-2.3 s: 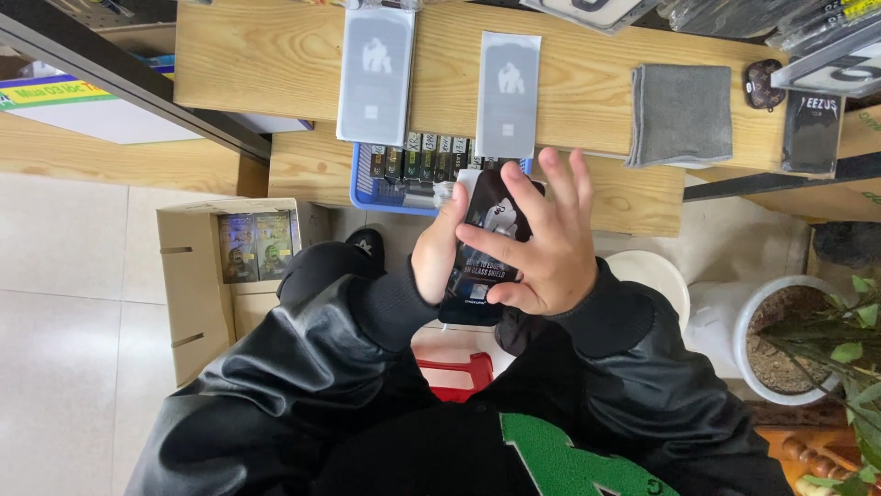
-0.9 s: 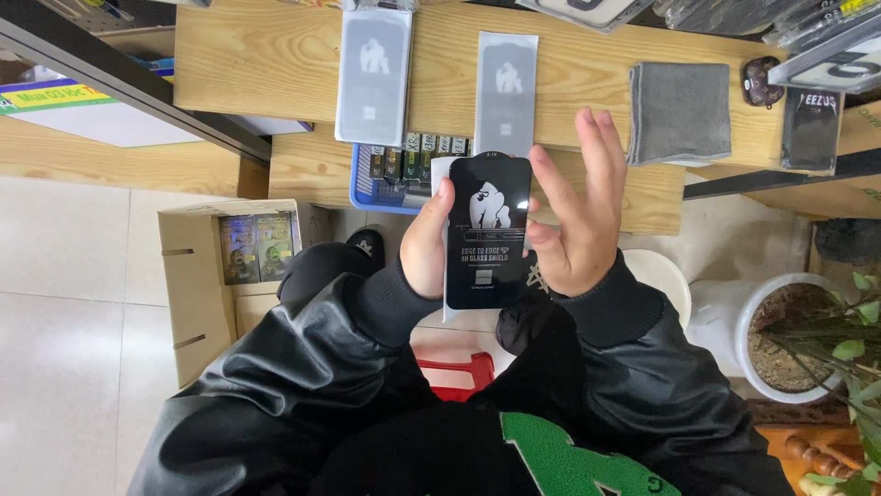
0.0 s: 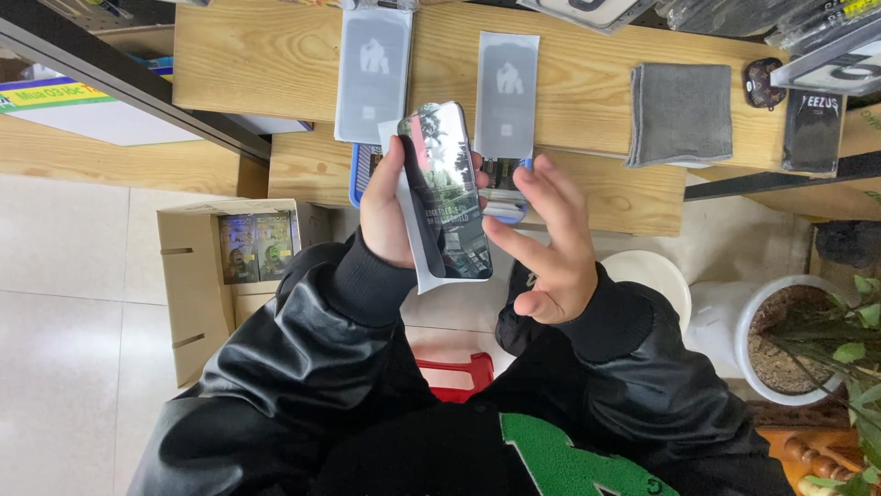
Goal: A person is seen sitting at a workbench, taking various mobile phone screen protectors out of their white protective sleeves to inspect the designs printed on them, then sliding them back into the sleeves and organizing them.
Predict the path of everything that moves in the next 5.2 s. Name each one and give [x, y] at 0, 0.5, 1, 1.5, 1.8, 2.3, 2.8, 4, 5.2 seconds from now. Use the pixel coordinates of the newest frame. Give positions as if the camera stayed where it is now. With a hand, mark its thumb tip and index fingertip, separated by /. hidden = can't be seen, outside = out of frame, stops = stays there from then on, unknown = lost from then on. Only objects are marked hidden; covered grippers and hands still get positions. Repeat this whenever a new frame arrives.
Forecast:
black glass screen protector with gorilla print: [446, 190] [425, 176] [425, 174] [439, 189] [437, 187] [418, 185] [418, 186] [452, 200] [506, 226]
white translucent protective sleeve: [410, 214] [397, 207] [393, 214] [412, 218] [408, 215] [428, 273] [431, 274] [427, 214] [488, 219]
left hand: [396, 137]/[465, 148] [371, 126]/[440, 128] [371, 130]/[443, 110] [380, 145]/[409, 94] [373, 144]/[407, 96] [344, 135]/[398, 87] [348, 133]/[409, 91] [423, 159]/[435, 112] [537, 267]/[517, 155]
right hand: [525, 324]/[484, 225] [529, 347]/[482, 258] [526, 351]/[476, 266] [488, 348]/[446, 279] [493, 344]/[450, 280] [517, 331]/[472, 262] [510, 340]/[476, 264] [496, 357]/[448, 291] [530, 235]/[550, 144]

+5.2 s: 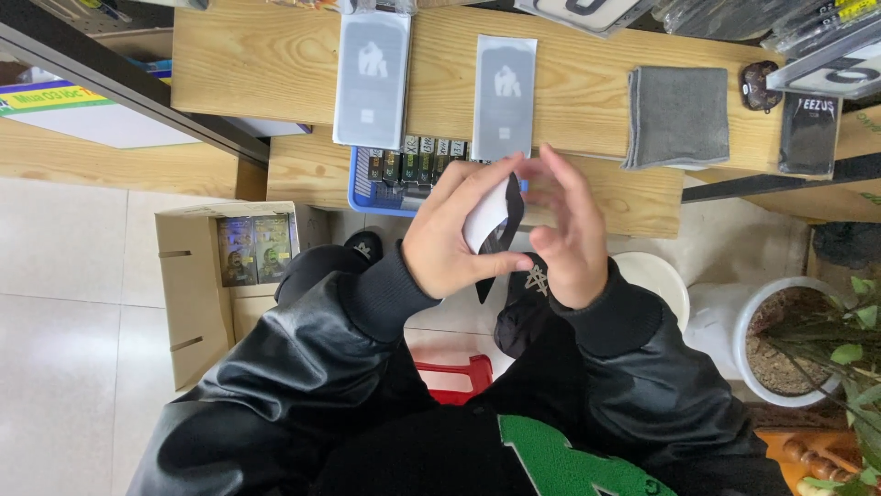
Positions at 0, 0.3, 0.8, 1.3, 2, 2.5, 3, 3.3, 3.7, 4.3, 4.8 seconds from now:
black glass screen protector with gorilla print: [504, 227] [514, 219] [570, 214] [565, 220] [560, 214] stops
white translucent protective sleeve: [486, 220] [487, 219] [456, 202] [463, 201] [467, 199] stops
left hand: [535, 269]/[514, 157] [541, 264]/[506, 141] [473, 193]/[470, 134] [490, 205]/[472, 136] [502, 211]/[483, 139] [500, 211]/[484, 142] stops
right hand: [528, 237]/[547, 146] [527, 233]/[523, 153] [645, 183]/[537, 175] [643, 191]/[531, 194] [634, 178]/[520, 183] [629, 170]/[525, 174] [629, 177]/[523, 187] [630, 173]/[517, 188] [637, 181]/[517, 193] [638, 182]/[532, 189] [634, 172]/[527, 183]

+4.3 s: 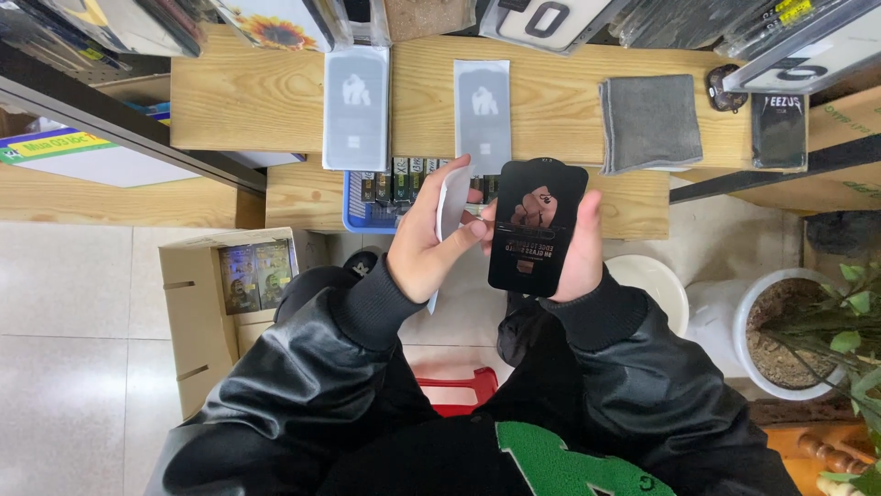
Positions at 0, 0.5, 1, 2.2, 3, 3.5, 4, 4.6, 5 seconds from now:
black glass screen protector with gorilla print: [535, 226] [533, 224] [531, 221] [542, 204] [575, 186] [566, 185] [545, 189] hidden hidden
white translucent protective sleeve: [450, 211] [451, 210] [451, 209] [463, 233] [469, 221] [486, 214] [488, 219] [474, 248] [475, 252]
left hand: [479, 221]/[463, 162] [479, 218]/[463, 162] [479, 217]/[463, 160] [453, 202]/[473, 217] [469, 216]/[478, 207] [472, 219]/[479, 207] [481, 227]/[487, 215] [490, 209]/[490, 224] [489, 208]/[488, 221]
right hand: [605, 184]/[507, 198] [600, 176]/[502, 192] [593, 175]/[500, 185] [549, 231]/[575, 142] [644, 176]/[642, 139] [612, 172]/[623, 142] [558, 187]/[585, 143] [487, 227]/[490, 183] [493, 225]/[493, 190]

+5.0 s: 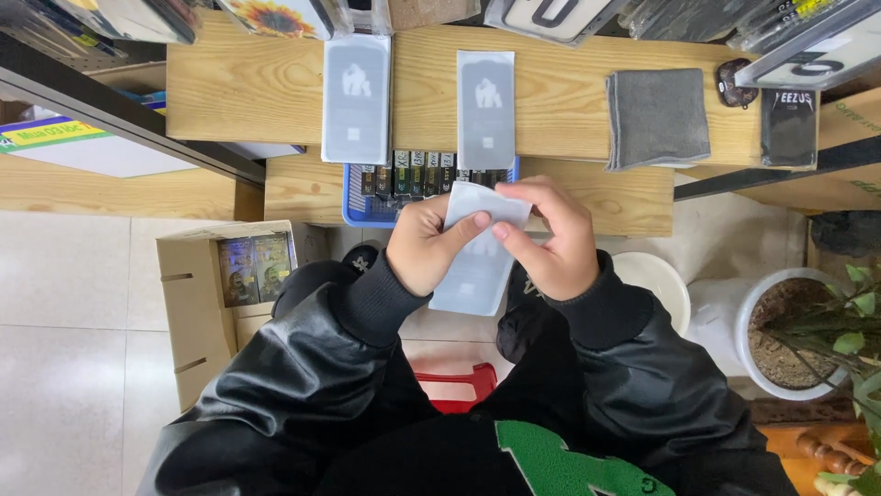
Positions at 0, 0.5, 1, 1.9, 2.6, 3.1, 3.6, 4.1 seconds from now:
white translucent protective sleeve: [478, 249] [449, 227] [470, 247] [476, 271] [422, 209] [452, 165] [355, 99] [354, 98]
left hand: [494, 205]/[492, 218] [407, 163]/[422, 194] [474, 200]/[468, 204] [485, 211]/[476, 245] [374, 129]/[382, 170] [437, 168]/[424, 145] [328, 96]/[338, 86] [360, 111]/[339, 85]
right hand: [497, 222]/[498, 186] [443, 278]/[450, 305] [455, 264]/[437, 253] [506, 202]/[520, 240] [456, 260]/[457, 290] [474, 225]/[472, 245] [463, 247]/[461, 262] [457, 255]/[454, 258]

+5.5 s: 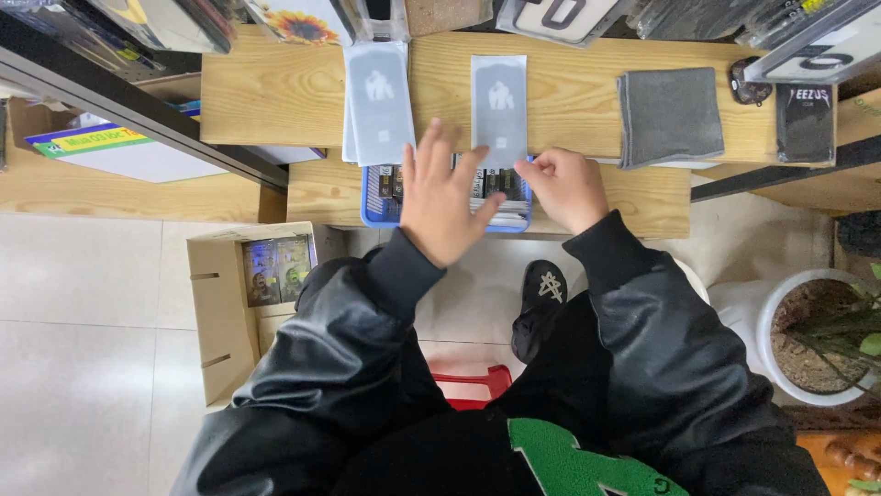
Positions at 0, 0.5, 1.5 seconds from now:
left hand: [498, 196]/[483, 154] [429, 141]/[381, 95] [413, 138]/[376, 94]
right hand: [517, 163]/[531, 172] [507, 157]/[516, 177] [529, 153]/[525, 149]

